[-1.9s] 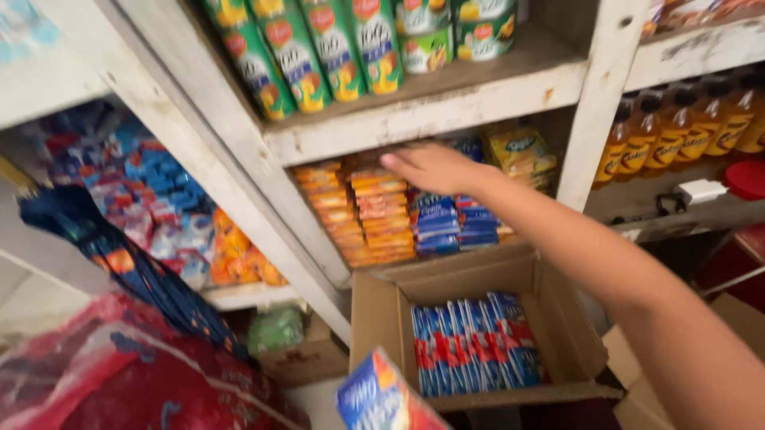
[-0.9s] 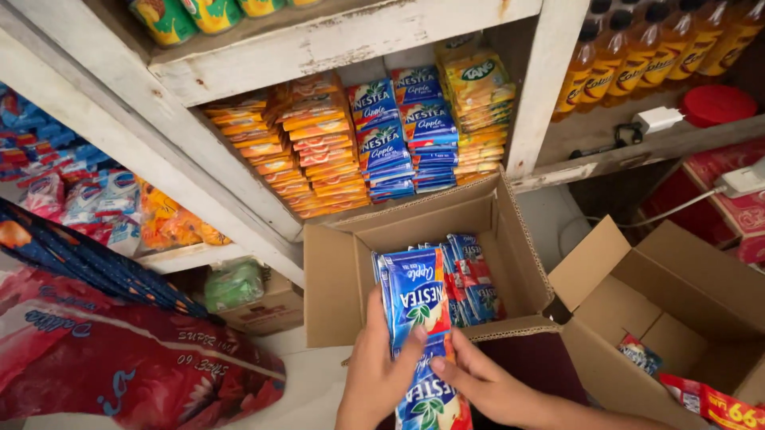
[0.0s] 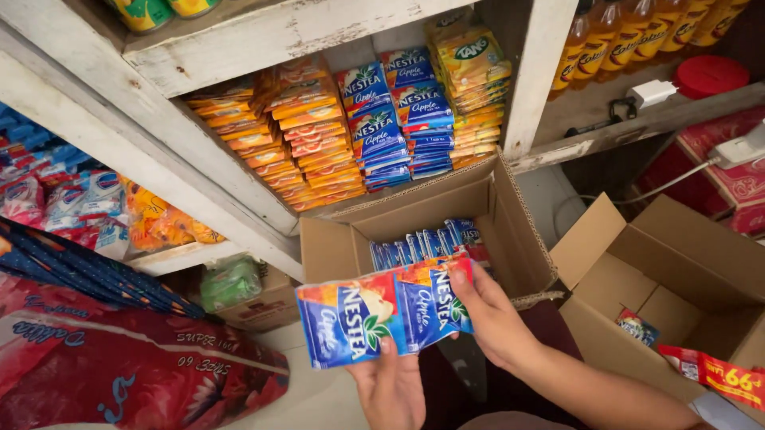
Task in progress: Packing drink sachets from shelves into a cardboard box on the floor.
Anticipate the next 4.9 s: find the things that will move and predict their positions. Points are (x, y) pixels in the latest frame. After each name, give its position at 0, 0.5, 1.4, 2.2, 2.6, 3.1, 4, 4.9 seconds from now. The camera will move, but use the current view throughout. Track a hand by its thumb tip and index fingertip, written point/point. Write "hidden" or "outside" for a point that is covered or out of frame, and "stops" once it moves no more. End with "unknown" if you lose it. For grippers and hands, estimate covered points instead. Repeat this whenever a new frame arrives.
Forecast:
blue Nestea sachet stack: (385, 313) (440, 313) (470, 343) (456, 318) (449, 327) (453, 334) (455, 346) (443, 323)
left hand: (384, 340)/(335, 311) (347, 358)/(349, 328) (436, 319)/(445, 297) (431, 312)/(430, 288) (443, 316)/(420, 296) (434, 331)/(429, 315) (422, 323)/(430, 315) (377, 269)/(405, 257)
right hand: (461, 273)/(440, 271) (490, 247)/(483, 254) (473, 280)/(459, 257) (462, 271)/(446, 273) (458, 289)/(450, 298) (461, 315)/(442, 308) (466, 312)/(468, 304) (464, 308)/(457, 293)

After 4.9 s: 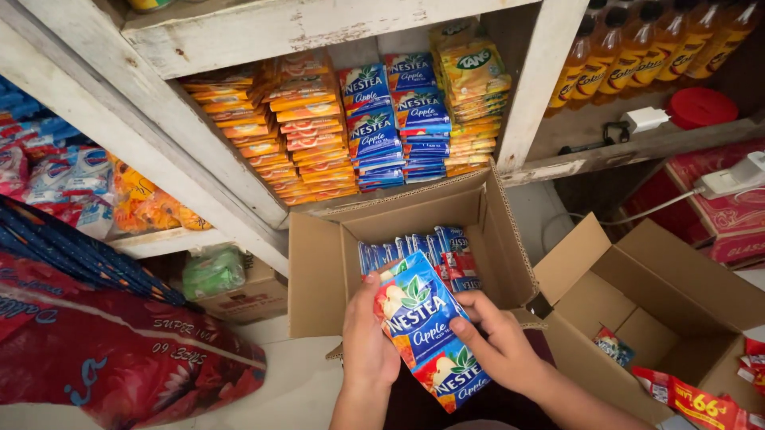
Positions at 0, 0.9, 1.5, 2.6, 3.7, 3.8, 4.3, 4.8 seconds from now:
blue Nestea sachet stack: (430, 334) (442, 296) (421, 129) (379, 86) (367, 101) (365, 100) (358, 109) (358, 109)
left hand: (369, 274)/(397, 264) (433, 322)/(421, 282) (385, 164)/(381, 144) (365, 135)/(365, 134) (374, 141)/(381, 129) (373, 139)/(379, 127) (377, 194)/(373, 177) (448, 352)/(442, 318)
right hand: (454, 322)/(447, 305) (469, 263)/(457, 264) (435, 111)/(426, 109) (386, 60)/(394, 59) (406, 106)/(396, 99) (408, 119)/(398, 112) (404, 124)/(396, 116) (422, 239)/(423, 237)

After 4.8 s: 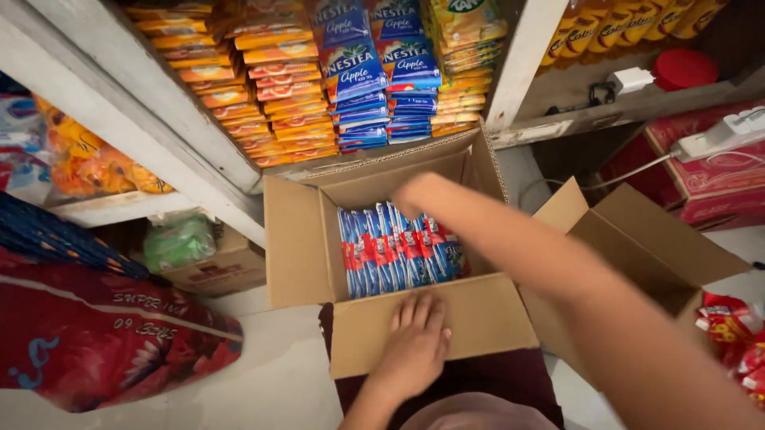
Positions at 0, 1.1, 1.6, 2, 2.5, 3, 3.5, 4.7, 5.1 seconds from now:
blue Nestea sachet bundle: hidden (393, 212) (383, 307) (397, 331) (414, 324) (427, 322) (441, 332) (438, 338) (427, 326)
red and white paper band: hidden (422, 231) (406, 312) (422, 322) (448, 309) (455, 340) (445, 356) (449, 350) (443, 339)
open cardboard box of Nestea sachets: (400, 245) (402, 212) stops
left hand: (445, 332)/(438, 298) (415, 305)/(384, 263) (347, 350)/(371, 253) (386, 354)/(386, 270) (460, 355)/(410, 269) (430, 335)/(426, 268) (462, 348)/(453, 299) (429, 334)/(446, 334) (447, 335)/(454, 332)
right hand: (411, 212)/(411, 211) (430, 254)/(426, 220) (443, 341)/(437, 322) (440, 351)/(440, 320) (459, 370)/(461, 344) (473, 346)/(470, 335) (465, 357)/(474, 342) (474, 322)/(489, 335) (477, 365)/(482, 335)

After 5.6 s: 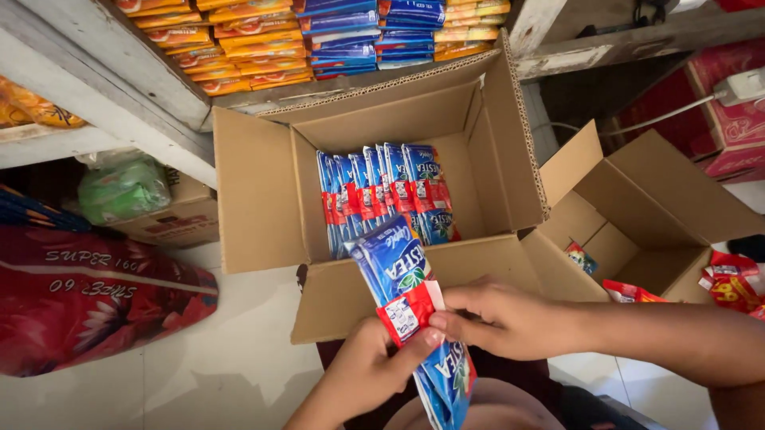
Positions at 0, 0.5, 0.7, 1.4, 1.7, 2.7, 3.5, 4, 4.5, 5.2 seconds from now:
blue Nestea sachet bundle: (415, 320) (414, 334) (413, 339) (402, 343) (433, 324) (393, 271) (407, 207) (406, 254) (380, 251) (368, 234)
red and white paper band: (412, 313) (426, 336) (440, 341) (482, 336) (515, 331) (424, 314) (418, 285) (416, 273) (432, 304) (483, 308)
left hand: (435, 334)/(440, 333) (417, 357)/(436, 320) (411, 369)/(437, 332) (387, 383)/(410, 336) (421, 335)/(412, 292) (370, 291)/(395, 273) (371, 215)/(360, 224) (400, 210)/(387, 230) (371, 210)/(359, 232) (341, 199)/(357, 203)
right hand: (438, 326)/(427, 324) (460, 331)/(474, 353) (478, 333)/(479, 353) (534, 313)/(568, 329) (570, 323)/(560, 345) (470, 324)/(448, 341) (445, 320)/(437, 339) (441, 306)/(444, 327) (472, 356)/(474, 360) (561, 363)/(540, 355)

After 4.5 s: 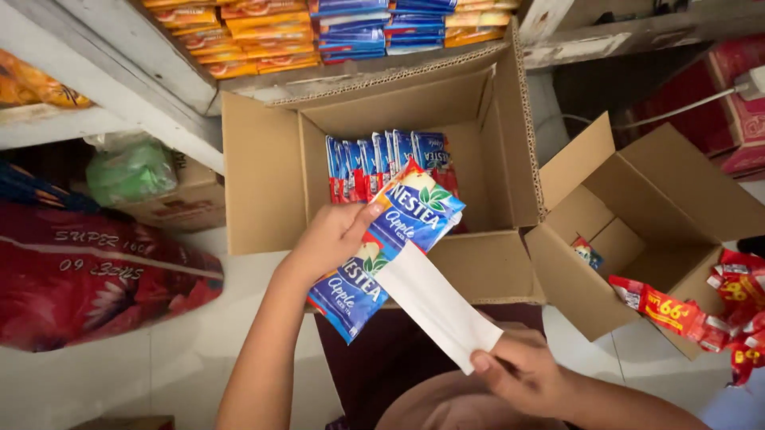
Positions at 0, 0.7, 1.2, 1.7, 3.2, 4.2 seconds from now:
blue Nestea sachet bundle: (385, 251) (373, 233) (415, 255) (422, 275) (430, 312) (436, 289)
red and white paper band: (436, 306) (488, 311) (489, 246) (475, 235) (533, 371) hidden
left hand: (377, 210)/(364, 231) (347, 197)/(363, 202) (358, 226)/(400, 248) (418, 319)/(446, 278) (421, 380)/(398, 298) (454, 360)/(412, 277)
right hand: (476, 359)/(477, 362) (566, 369)/(544, 360) (566, 248)/(497, 231) (555, 223)/(510, 225) (648, 382)/(620, 325) (453, 351)/(462, 347)

